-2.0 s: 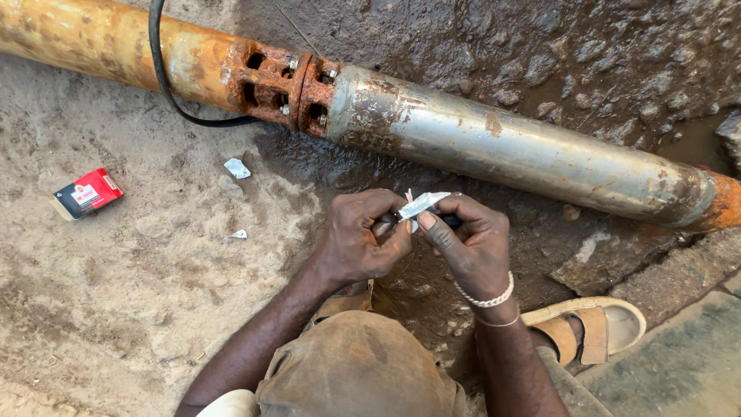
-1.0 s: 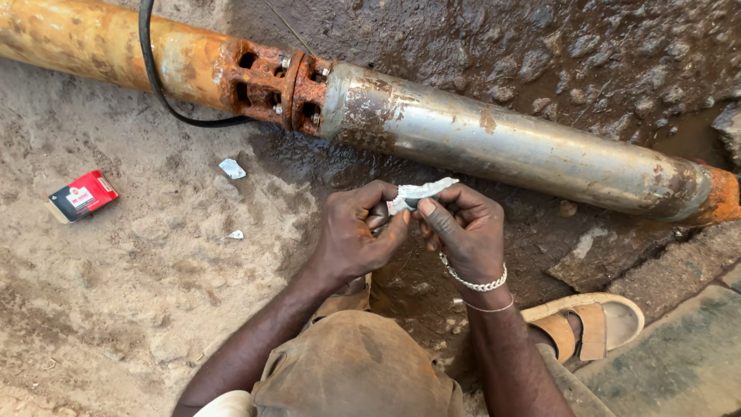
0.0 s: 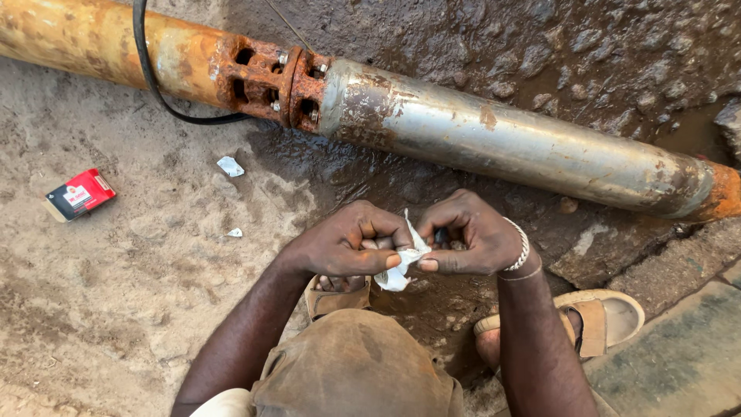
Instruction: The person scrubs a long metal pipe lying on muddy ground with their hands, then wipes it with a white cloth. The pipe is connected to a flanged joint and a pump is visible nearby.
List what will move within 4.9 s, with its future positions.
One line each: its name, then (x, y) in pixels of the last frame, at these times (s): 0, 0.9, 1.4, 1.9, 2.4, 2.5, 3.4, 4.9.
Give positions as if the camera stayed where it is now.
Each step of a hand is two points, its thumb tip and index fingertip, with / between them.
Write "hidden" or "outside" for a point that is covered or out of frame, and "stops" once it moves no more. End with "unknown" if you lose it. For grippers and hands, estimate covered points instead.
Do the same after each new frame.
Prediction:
grey epoxy putty lump: hidden (404, 201) (420, 198) (441, 202) (416, 179) (412, 173) (412, 193) (451, 155)
torn white wrapper piece: (413, 242) (396, 107) outside stops
crumpled white putty wrapper: (394, 276) (397, 191) (398, 200) (410, 205) (381, 185) (379, 182) (379, 189) (35, 374)
left hand: (394, 263)/(403, 261) (380, 199)/(365, 130) (403, 215)/(393, 232) (391, 209)/(371, 221) (396, 190)/(394, 182) (393, 186)/(389, 179) (391, 199)/(386, 194) (332, 311)/(208, 204)
right hand: (423, 263)/(423, 253) (387, 219)/(391, 189) (418, 210)/(406, 206) (462, 200)/(426, 209) (417, 182)/(429, 167) (400, 199)/(424, 166) (431, 192)/(407, 176) (476, 154)/(429, 130)

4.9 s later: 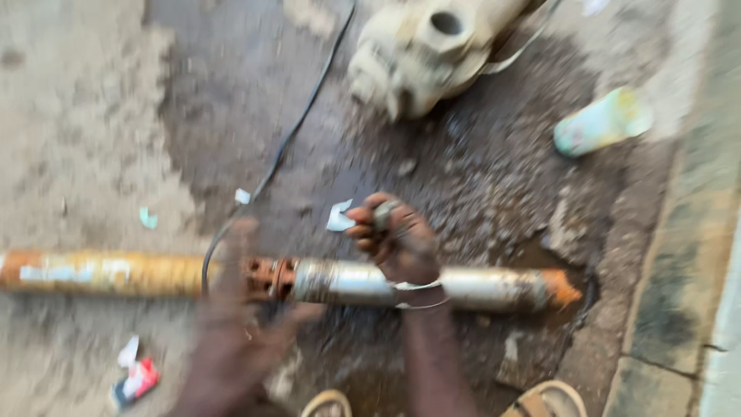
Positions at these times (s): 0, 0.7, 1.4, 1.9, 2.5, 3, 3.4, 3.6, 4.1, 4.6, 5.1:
grey epoxy putty lump: (386, 215) (403, 218) (458, 236) (440, 217) (432, 222) (474, 211) (468, 209) (430, 213) (438, 234) (419, 211) (474, 220)
left hand: (307, 318)/(238, 238) (384, 252)/(409, 203) (425, 253)/(461, 225) (431, 247)/(434, 198) (414, 208)/(433, 177) (454, 246)/(487, 221) (453, 253)/(485, 201) (412, 218)/(440, 180) (443, 246)/(477, 231) (404, 176)/(434, 180) (450, 260)/(472, 207)
right hand: (398, 213)/(371, 202) (406, 226)/(382, 198) (505, 213)/(449, 215) (443, 218)/(427, 205) (438, 250)/(418, 205) (461, 208)/(455, 202) (465, 187)/(456, 195) (464, 241)/(430, 221) (448, 231)/(439, 215) (444, 207)/(418, 206) (462, 216)/(463, 188)

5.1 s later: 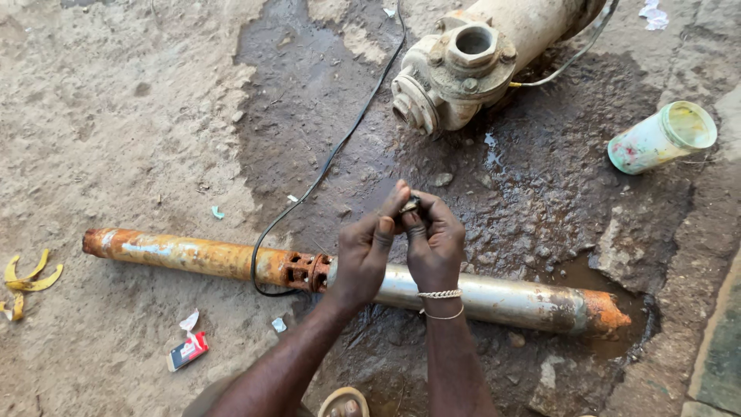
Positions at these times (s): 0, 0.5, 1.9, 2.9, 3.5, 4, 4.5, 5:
left hand: (389, 217)/(403, 194) (399, 219)/(405, 199) (378, 193)/(382, 174) (351, 181)/(374, 174) (402, 238)/(387, 187) (349, 182)/(359, 164) (371, 199)/(393, 187) (379, 203)/(373, 173)
right hand: (405, 206)/(405, 192) (411, 203)/(404, 219) (419, 210)/(396, 183) (427, 191)/(396, 194) (433, 183)/(425, 199) (413, 208)/(402, 190) (457, 190)/(411, 202) (411, 201)/(405, 197)

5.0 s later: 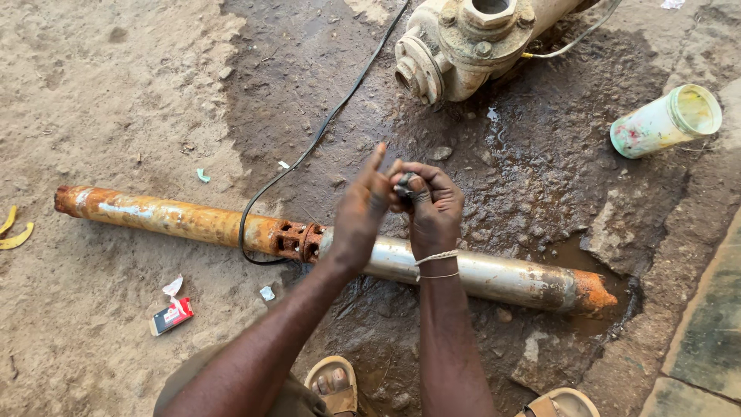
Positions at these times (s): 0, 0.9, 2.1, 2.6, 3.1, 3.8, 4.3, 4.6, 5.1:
grey epoxy putty lump: (405, 185) (414, 182) (414, 185) (405, 185) (413, 168) (390, 169) (414, 179) (416, 184) (403, 173)
left hand: (382, 177)/(374, 145) (400, 200)/(399, 166) (385, 190)/(399, 166) (342, 158)/(373, 146) (396, 188)/(398, 152) (382, 165)/(385, 152) (404, 189)/(410, 157) (411, 194)/(415, 170) (397, 174)/(401, 169)
right hand: (413, 177)/(406, 173) (420, 176)/(413, 174) (448, 170)/(416, 185) (413, 183)/(406, 164) (429, 173)/(409, 163) (402, 185)/(377, 184) (408, 187)/(399, 174) (432, 170)/(416, 174) (417, 183)/(393, 188)

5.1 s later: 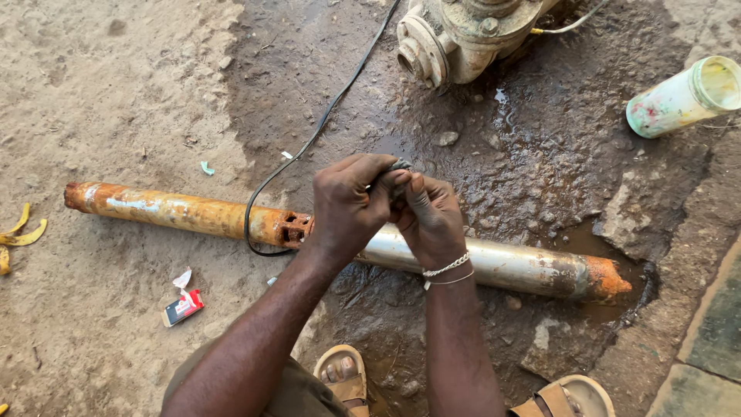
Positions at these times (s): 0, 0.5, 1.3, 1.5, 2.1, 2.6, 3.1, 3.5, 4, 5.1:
grey epoxy putty lump: (399, 167) (427, 171) (423, 157) (412, 168) (380, 160) (397, 160) (424, 162) (427, 162) (412, 174) (424, 184)
left hand: (394, 168)/(397, 162) (416, 192)/(422, 162) (408, 185)/(409, 148) (397, 183)/(410, 145) (367, 145)/(390, 148) (386, 157)/(389, 134) (395, 173)/(406, 143) (394, 181)/(410, 150) (398, 163)/(402, 134) (408, 177)/(417, 174)
right hand: (415, 176)/(390, 183) (457, 153)/(421, 163) (444, 148)/(422, 156) (425, 183)/(397, 191) (434, 170)/(375, 189) (393, 181)/(406, 138) (431, 167)/(415, 157) (449, 145)/(424, 161) (428, 170)/(417, 152) (447, 153)/(430, 168)

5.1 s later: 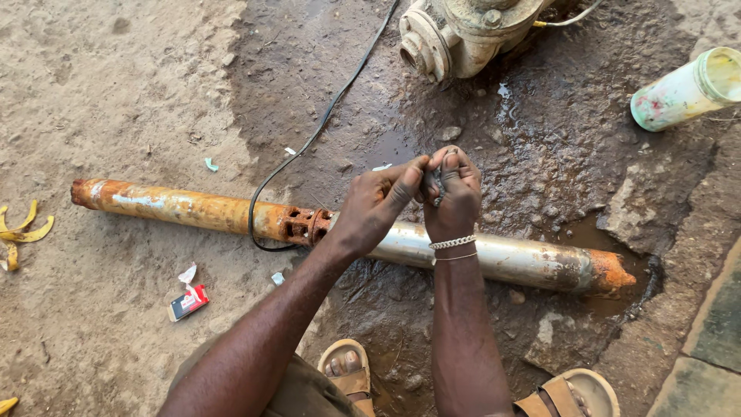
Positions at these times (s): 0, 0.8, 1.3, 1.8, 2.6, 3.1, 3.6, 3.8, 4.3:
grey epoxy putty lump: (432, 182) (434, 163) (394, 177) (431, 173) (408, 156) (369, 163) (424, 147) (435, 149) (380, 149)
left hand: (415, 175)/(425, 172) (418, 186)/(421, 162) (381, 153)/(402, 155) (418, 183)/(419, 165) (398, 192)/(395, 131) (368, 147)/(371, 146) (407, 184)/(411, 136) (420, 178)/(424, 128) (376, 140)/(379, 132)
right hand: (455, 151)/(438, 166) (434, 150)/(420, 168) (432, 154)/(410, 165) (447, 148)/(431, 163) (465, 145)/(405, 155) (374, 182)/(379, 155) (418, 152)/(405, 153) (450, 139)/(429, 144) (429, 168)/(357, 153)

